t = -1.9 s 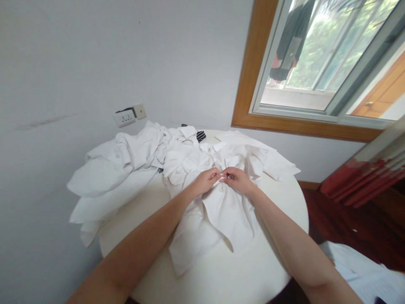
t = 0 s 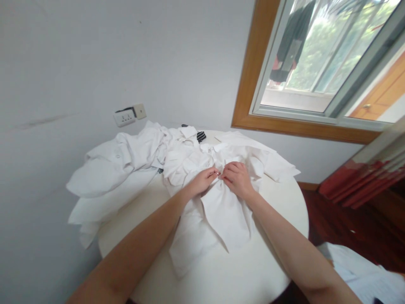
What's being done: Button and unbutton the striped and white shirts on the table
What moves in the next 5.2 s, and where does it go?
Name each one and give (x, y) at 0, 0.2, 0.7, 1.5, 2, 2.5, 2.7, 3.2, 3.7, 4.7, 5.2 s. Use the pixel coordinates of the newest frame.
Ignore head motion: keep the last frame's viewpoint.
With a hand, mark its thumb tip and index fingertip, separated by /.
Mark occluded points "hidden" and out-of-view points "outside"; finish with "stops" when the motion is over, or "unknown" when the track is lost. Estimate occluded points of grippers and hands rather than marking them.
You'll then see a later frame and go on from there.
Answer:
white button-up shirt: (211, 198) (210, 199) (209, 198) (213, 198) (213, 197) (220, 198) (223, 198) (222, 205) (216, 213) (219, 232) (219, 241)
left hand: (219, 174)/(220, 178) (219, 175)/(221, 179) (218, 175)/(218, 180) (218, 173)/(217, 178) (218, 175)/(217, 180) (211, 167)/(212, 172) (213, 168)/(211, 174) (201, 164)/(197, 158) (206, 176)/(194, 161) (213, 163)/(206, 154) (214, 172)/(210, 147)
right hand: (223, 178)/(221, 179) (224, 176)/(224, 178) (222, 178)/(222, 180) (221, 174)/(223, 176) (220, 177)/(221, 178) (223, 179)/(222, 177) (222, 179)/(220, 170) (217, 181)/(219, 185) (231, 176)/(245, 164) (211, 187)/(209, 168) (225, 180)/(222, 163)

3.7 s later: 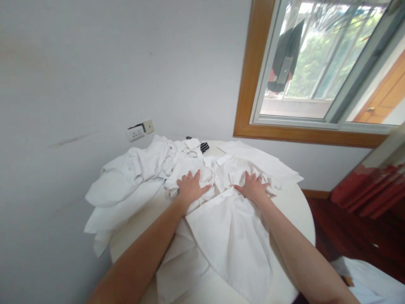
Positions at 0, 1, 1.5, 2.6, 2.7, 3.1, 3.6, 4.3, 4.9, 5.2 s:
white button-up shirt: (218, 220) (218, 233) (217, 237) (125, 128) (139, 147) (134, 164) stops
white button-up shirt: (266, 163) (266, 163) (266, 163) (266, 163) (266, 163) (266, 163) (263, 163) (242, 181) (242, 181) (241, 184)
left hand: (210, 185)/(199, 171) (216, 172)/(209, 164) (217, 181)/(213, 158) (156, 108)/(165, 99) (166, 131)/(172, 119) (180, 156)/(174, 140) (190, 152)/(190, 141) (221, 190)/(225, 182) (224, 198)/(231, 191) (223, 192)/(227, 184)
right hand: (234, 184)/(247, 172) (214, 195)/(212, 177) (228, 188)/(224, 172) (226, 186)/(221, 174) (226, 186)/(222, 174) (230, 182)/(226, 173) (265, 176)/(261, 177) (246, 175)/(247, 173) (246, 178)/(249, 176) (240, 174)/(236, 169)

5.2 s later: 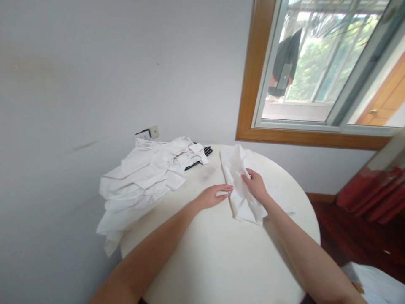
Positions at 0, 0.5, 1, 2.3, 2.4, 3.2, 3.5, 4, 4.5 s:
white button-up shirt: (246, 186) (242, 187) (243, 193) (248, 217) (248, 216) (239, 232) stops
left hand: (228, 194)/(232, 186) (217, 185)/(214, 167) (205, 185)/(215, 181) outside (244, 235)/(267, 241) (220, 191)/(220, 183) (222, 192)/(220, 183) (227, 184)/(232, 176) (225, 182)/(229, 178)
right hand: (244, 177)/(240, 172) (226, 195)/(217, 193) (231, 193)/(233, 186) (269, 160)/(269, 159) (265, 162)/(264, 160) (240, 185)/(241, 180) (241, 182)/(242, 178) (239, 180)/(237, 182) (234, 184)/(229, 177)

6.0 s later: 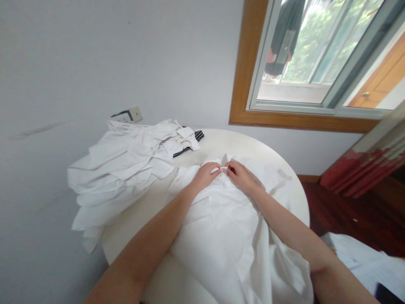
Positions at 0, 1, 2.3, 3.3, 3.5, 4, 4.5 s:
left hand: (222, 171)/(223, 169) (221, 174)/(220, 174) (210, 162)/(213, 158) (225, 173)/(229, 173) (224, 173)/(229, 172) (226, 172)/(231, 170) (226, 169)/(228, 167)
right hand: (227, 170)/(225, 170) (224, 176)/(220, 174) (247, 154)/(248, 154) (238, 166)/(229, 157) (231, 176)/(224, 164) (237, 167)/(234, 169) (235, 166)/(230, 164)

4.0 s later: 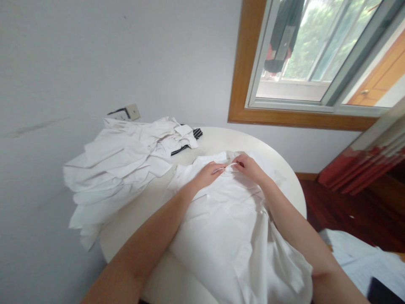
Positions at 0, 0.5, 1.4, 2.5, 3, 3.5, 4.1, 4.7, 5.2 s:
white button-up shirt: (230, 221) (229, 222) (229, 222) (229, 222) (231, 223) (243, 189) (263, 153) (231, 194) (220, 207)
left hand: (224, 170)/(230, 167) (224, 167)/(226, 164) (224, 170)/(225, 167) (222, 169)/(224, 168) (221, 166)/(217, 167) (207, 151)/(198, 153) unknown
right hand: (235, 165)/(232, 166) (233, 163)/(228, 162) (232, 165)/(228, 167) (226, 170)/(223, 167) (227, 163)/(232, 171) (295, 129)/(279, 138) unknown

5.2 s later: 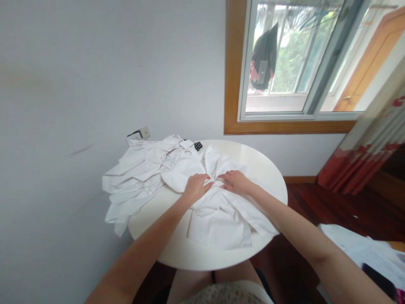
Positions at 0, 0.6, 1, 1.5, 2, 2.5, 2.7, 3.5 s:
white button-up shirt: (218, 201) (215, 202) (215, 201) (217, 201) (217, 210) stops
left hand: (213, 181)/(211, 180) (196, 159)/(197, 165) (186, 166)/(189, 167) (146, 178)/(144, 173) (209, 182)/(210, 173) (200, 189)/(204, 188) (204, 177)/(206, 177) (209, 177)/(211, 178)
right hand: (221, 187)/(220, 181) (221, 182)/(217, 170) (219, 187)/(212, 176) (277, 153)/(274, 153) (223, 183)/(222, 176) (221, 180)/(221, 178) (212, 182)/(213, 178) (216, 172)/(218, 176)

